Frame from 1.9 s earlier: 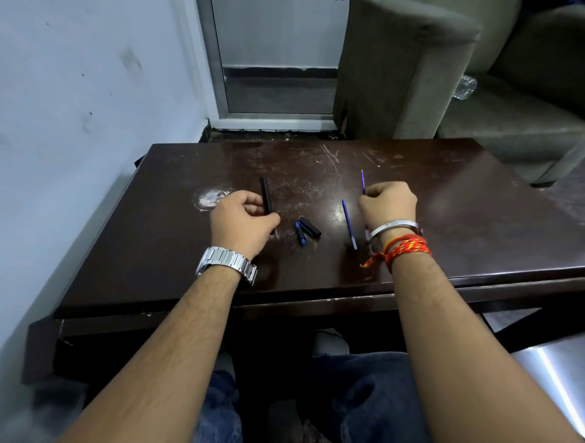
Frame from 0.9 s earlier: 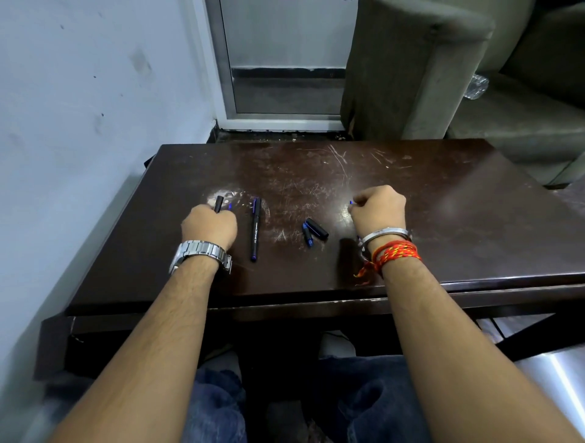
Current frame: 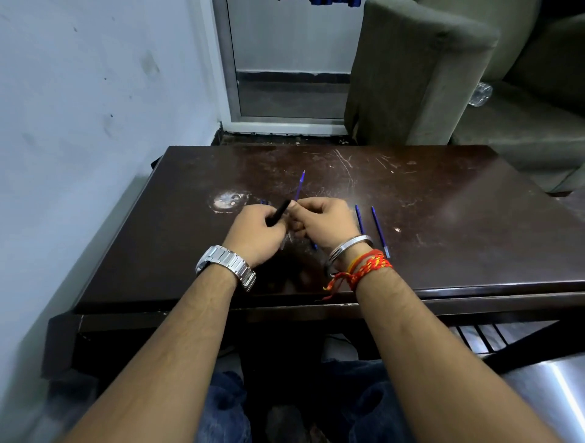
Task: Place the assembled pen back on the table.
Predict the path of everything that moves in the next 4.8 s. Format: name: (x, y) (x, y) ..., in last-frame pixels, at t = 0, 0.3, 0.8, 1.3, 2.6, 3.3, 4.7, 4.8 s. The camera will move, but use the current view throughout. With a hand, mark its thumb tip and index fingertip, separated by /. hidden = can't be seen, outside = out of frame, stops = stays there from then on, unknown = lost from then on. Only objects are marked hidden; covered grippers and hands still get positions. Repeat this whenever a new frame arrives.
black pen barrel: (278, 214) (285, 207) (294, 218) (284, 205) (301, 221) (294, 214) (294, 227) (294, 227)
blue ink refill: (297, 194) (331, 179) (330, 169) (295, 185) (309, 194) hidden hidden hidden
black and blue pen tip section: (314, 238) (314, 238) (314, 238) (314, 238) (319, 163) (298, 185) stops
left hand: (288, 216)/(285, 235) (294, 210)/(303, 208) (304, 220)/(313, 221) (295, 205)/(303, 199) (314, 228)/(312, 220) (306, 219)/(302, 209) (311, 224)/(294, 202) (313, 216)/(290, 201)
right hand: (288, 203)/(285, 213) (327, 173)/(320, 185) (330, 166)/(325, 166) (321, 166)/(316, 199) (316, 170)/(316, 165) (297, 195)/(298, 193) (299, 187)/(299, 183) (298, 187)/(299, 183)

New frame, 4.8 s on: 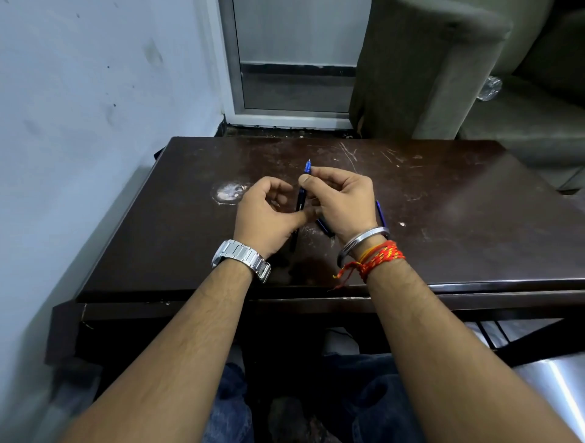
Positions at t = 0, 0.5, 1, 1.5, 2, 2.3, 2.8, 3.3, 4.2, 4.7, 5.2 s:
black pen barrel: (298, 219) (296, 224) (300, 225) (294, 225) (294, 227) (303, 234) (305, 236) (299, 233) (277, 222) (243, 219) (248, 221)
black and blue pen tip section: (305, 174) (304, 175) (306, 175) (298, 176) (293, 184) (306, 193) (311, 194) hidden hidden hidden hidden
black pen cap with blue clip: (324, 227) (324, 227) (324, 227) (324, 227) (323, 214) (329, 161) (326, 158) (305, 182) (280, 168) (244, 200) (248, 199)
left hand: (318, 208)/(295, 192) (308, 207)/(307, 197) (311, 206)/(294, 198) (306, 205)/(300, 197) (306, 215)/(294, 191) (314, 224)/(311, 198) (315, 227)/(318, 200) (310, 218)/(304, 188) (283, 201)/(274, 186) (242, 213)/(241, 215) (252, 211)/(243, 213)
right hand: (303, 178)/(304, 174) (304, 180)/(303, 176) (305, 179)/(305, 176) (308, 174)/(303, 183) (324, 215)/(325, 211) (334, 164)/(336, 145) (331, 163)/(332, 146) (311, 181)/(308, 155) (291, 194)/(319, 154) (300, 196)/(317, 177) (299, 201)/(312, 184)

